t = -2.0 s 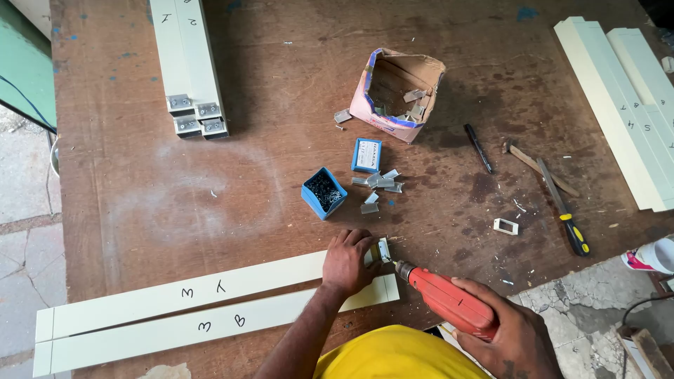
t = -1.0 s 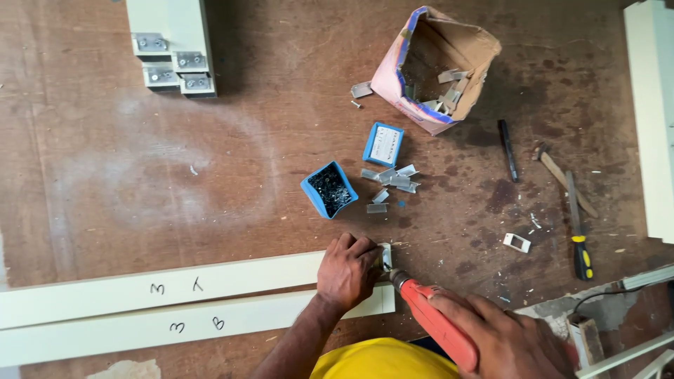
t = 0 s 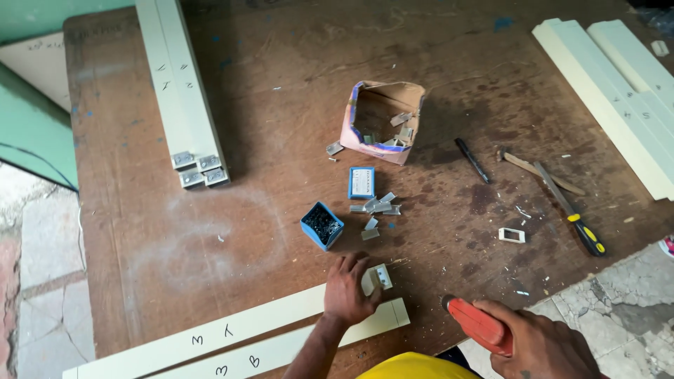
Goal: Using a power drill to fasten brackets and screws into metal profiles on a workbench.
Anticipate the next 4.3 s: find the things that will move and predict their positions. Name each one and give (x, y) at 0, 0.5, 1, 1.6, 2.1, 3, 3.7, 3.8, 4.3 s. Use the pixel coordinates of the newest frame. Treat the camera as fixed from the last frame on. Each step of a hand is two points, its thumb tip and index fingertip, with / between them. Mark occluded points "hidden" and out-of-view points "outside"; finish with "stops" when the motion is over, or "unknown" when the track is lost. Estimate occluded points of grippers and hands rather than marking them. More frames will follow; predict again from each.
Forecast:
cream metal profile marked 3 Y: (232, 330) (252, 321) (242, 318) (229, 299) (217, 305) stops
cream metal profile marked 3 B: (247, 363) (247, 363) (243, 347) (240, 325) (239, 330) (285, 309) stops
small metal angle bracket: (370, 234) (360, 242) (347, 251) (362, 250) (385, 277) stops
left hand: (377, 285)/(369, 259) (397, 277)/(377, 233) (380, 303)/(342, 258) (379, 289)/(353, 250) (364, 298)/(350, 270) (314, 221)/(311, 215) (314, 215)/(318, 213) (318, 211)/(321, 207) (339, 214)/(342, 212)
right hand: (499, 358)/(484, 300) (487, 355)/(480, 299) (485, 358)/(477, 304) (481, 362)/(477, 301) (486, 356)/(477, 304) (483, 354)/(476, 298) (495, 351)/(477, 300) (494, 354)/(479, 300) (490, 363)/(482, 302)

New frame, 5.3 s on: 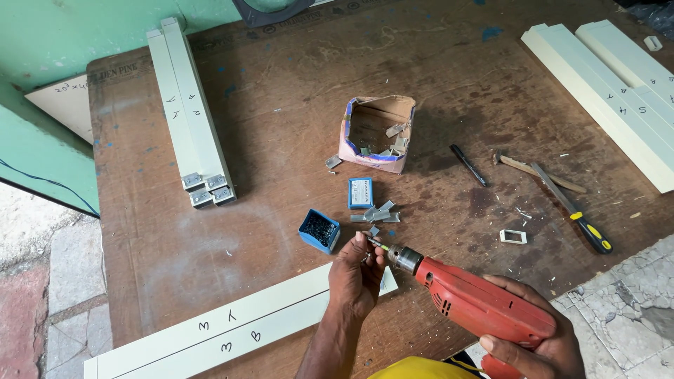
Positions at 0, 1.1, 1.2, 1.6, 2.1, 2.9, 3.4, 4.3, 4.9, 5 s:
red power drill: (476, 302) (491, 300) (491, 300) (497, 298) (490, 291) (438, 296) (439, 296) (417, 280) (412, 274) (412, 274)
cream metal profile marked 3 B: (244, 341) (242, 349) (240, 349) (240, 349) (234, 340) (228, 340) stops
small metal angle bracket: (383, 279) (383, 279) (377, 295) (389, 302) (380, 283) (377, 282) (378, 282) (377, 278) stops
small screw: (370, 240) (381, 232) (382, 232) (390, 234) (392, 251) (374, 280) (374, 279) hidden hidden hidden
left hand: (357, 234)/(368, 238) (364, 306)/(355, 280) (373, 316)/(368, 280) (398, 319)/(384, 290) (392, 298)/(378, 272) (388, 296)/(377, 272) stops
right hand: (490, 338)/(493, 283) (499, 335)/(506, 281) (500, 337)/(507, 280) (507, 337)/(514, 282) (500, 324)/(503, 272) (446, 325)/(440, 269) (445, 324)/(441, 269) (433, 307)/(414, 257) (439, 293)/(406, 255) (440, 291)/(406, 257)

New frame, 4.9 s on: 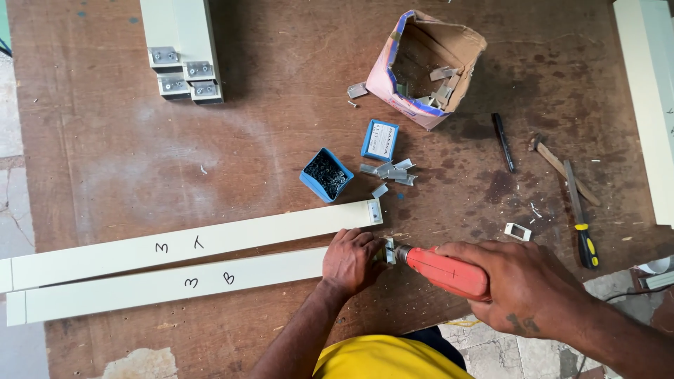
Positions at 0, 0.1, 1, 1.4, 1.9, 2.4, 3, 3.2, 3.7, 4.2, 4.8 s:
red power drill: (447, 272) (446, 270) (447, 267) (446, 267) (481, 282) (487, 318) (482, 317) (482, 317) (501, 322) (496, 337) (499, 336)
cream metal profile marked 3 B: (202, 280) (202, 281) (206, 278) (208, 280) (209, 280) (208, 282) (209, 281) (210, 282) (216, 292) stops
left hand: (388, 266)/(380, 241) (389, 268)/(379, 242) (387, 266)/(381, 239) (386, 265)/(382, 239) (388, 265)/(380, 235) (390, 266)/(379, 237) (391, 266)/(380, 237) (392, 268)/(381, 236) (362, 234)/(367, 221) (377, 239)/(381, 224) (380, 237)/(383, 221)
right hand: (475, 302)/(445, 247) (476, 301)/(443, 249) (475, 300)/(440, 243) (467, 296)/(434, 240) (500, 326)/(483, 252) (494, 353)/(493, 291) (490, 352)/(489, 293) (488, 353)/(491, 293) (503, 361)/(516, 303) outside/(509, 317) outside/(515, 317)

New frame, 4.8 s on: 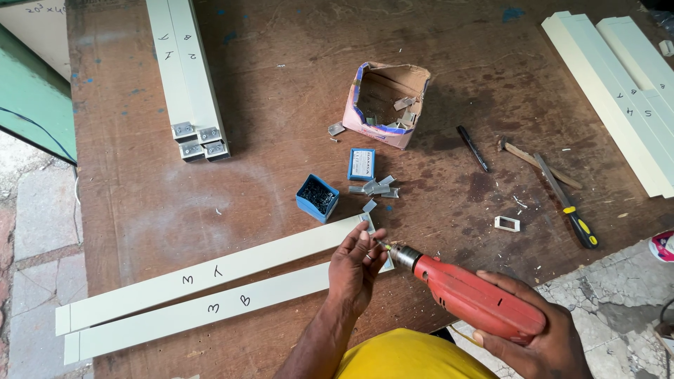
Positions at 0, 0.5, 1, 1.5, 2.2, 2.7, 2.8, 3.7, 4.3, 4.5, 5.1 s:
red power drill: (474, 298) (458, 296) (450, 289) (425, 280) (422, 280) (421, 277) (419, 278) (480, 294) (480, 294) (482, 293) (477, 289)
cream metal profile marked 3 Y: (216, 272) (216, 272) (216, 272) (216, 272) (216, 272) (216, 272) (216, 272) (223, 272) (233, 272) (263, 141) (227, 307)
cream metal profile marked 3 B: (230, 304) (227, 302) (228, 300) (223, 297) (221, 296) (224, 293) (222, 295) (234, 296) (264, 285) (307, 164) (226, 291)
small metal angle bracket: hidden (385, 255) (385, 254) (382, 255) (381, 255) (381, 253) (381, 255) (383, 248) (388, 238) (367, 96) (206, 212)
small screw: (377, 242) (392, 262) (387, 261) hidden hidden hidden hidden hidden hidden hidden hidden
left hand: (362, 236)/(366, 224) (382, 273)/(372, 244) (380, 271)/(373, 247) (378, 271)/(375, 249) (379, 270)/(374, 250) (378, 269)/(374, 249) (378, 269)/(374, 249) (303, 299)/(287, 231) (271, 297)/(267, 234) (263, 229)/(209, 157) (172, 291)/(195, 304)
right hand: (480, 335)/(486, 280) (462, 325)/(467, 270) (454, 318)/(454, 264) (447, 301)/(413, 251) (444, 302)/(408, 255) (444, 302)/(414, 254) (445, 304)/(414, 256) (501, 318)/(483, 277) (504, 318)/(481, 275) (504, 317)/(481, 273) (502, 309)/(478, 270)

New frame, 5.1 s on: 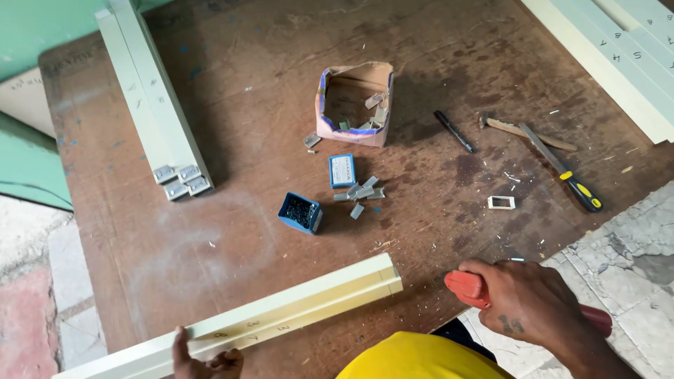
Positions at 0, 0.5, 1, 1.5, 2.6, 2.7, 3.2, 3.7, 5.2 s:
red power drill: (468, 288) (468, 286) (467, 293) (464, 300) (534, 305) (531, 307) (518, 295) (515, 285) (434, 269)
cream metal profile marked 3 Y: (232, 338) (249, 347) stops
cream metal profile marked 3 B: (226, 324) (232, 302) (232, 302) (232, 302) (232, 302) (232, 302) (232, 302) (222, 306) (216, 306)
small metal angle bracket: (177, 261) (87, 359) (87, 359) (87, 359) hidden hidden (92, 357) (84, 360) (76, 357)
small screw: hidden hidden hidden (351, 255) (420, 222) (418, 227) (400, 226) (396, 225) (363, 248)
left hand: (181, 329)/(206, 337) (227, 353)/(230, 359) (304, 288)/(308, 279) (338, 254)/(338, 238) (363, 200)/(366, 194) (370, 216)/(371, 218) (376, 268)/(350, 229) (375, 263)/(362, 237) (369, 262)/(361, 236)
right hand: (495, 308)/(468, 268) (492, 306)/(466, 261) (477, 324)/(470, 270) (477, 339)/(470, 276) (536, 342)/(548, 285) (533, 344)/(546, 287) (521, 334)/(530, 275) (519, 322)/(527, 265) (436, 300)/(438, 246)

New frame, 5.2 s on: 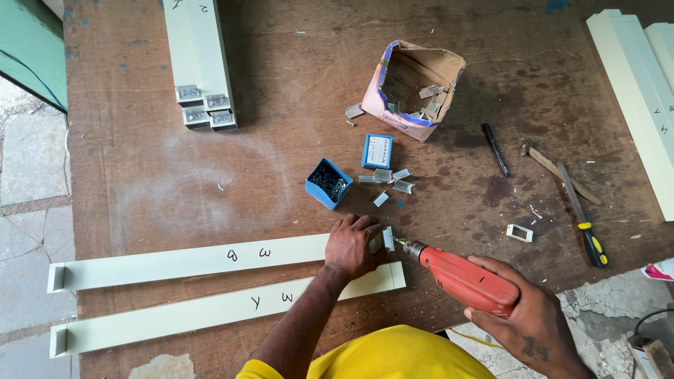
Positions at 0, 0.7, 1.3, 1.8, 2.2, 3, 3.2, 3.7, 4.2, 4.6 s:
red power drill: (467, 280) (446, 261) (431, 235) (421, 235) (420, 239) (488, 279) (495, 303) (485, 294) (486, 295) (479, 302)
cream metal profile marked 3 B: (222, 258) (221, 254) (212, 250) (215, 245) (214, 247) (219, 256) (234, 260) stops
small metal angle bracket: (57, 277) (59, 270) (58, 257) (67, 245) (58, 251) (44, 279) (59, 286) (64, 286) stops
small metal angle bracket: (388, 239) (386, 236) (381, 230) (379, 228) (380, 229) (385, 236) (393, 241) stops
left hand: (385, 252)/(381, 224) (382, 250)/(380, 224) (381, 248)/(378, 224) (378, 247)/(377, 223) (380, 247)/(376, 223) (384, 250)/(375, 219) (381, 251)/(381, 222) (327, 180)/(322, 184) (331, 178)/(331, 180) (346, 239)/(346, 234)
right hand: (464, 311)/(476, 258) (451, 293)/(452, 237) (448, 257)/(427, 213) (447, 261)/(412, 211) (450, 263)/(416, 216) (507, 315)/(498, 258) (515, 333)/(499, 283) (490, 316)/(488, 277) (499, 314)/(488, 281) (494, 335)/(490, 280)

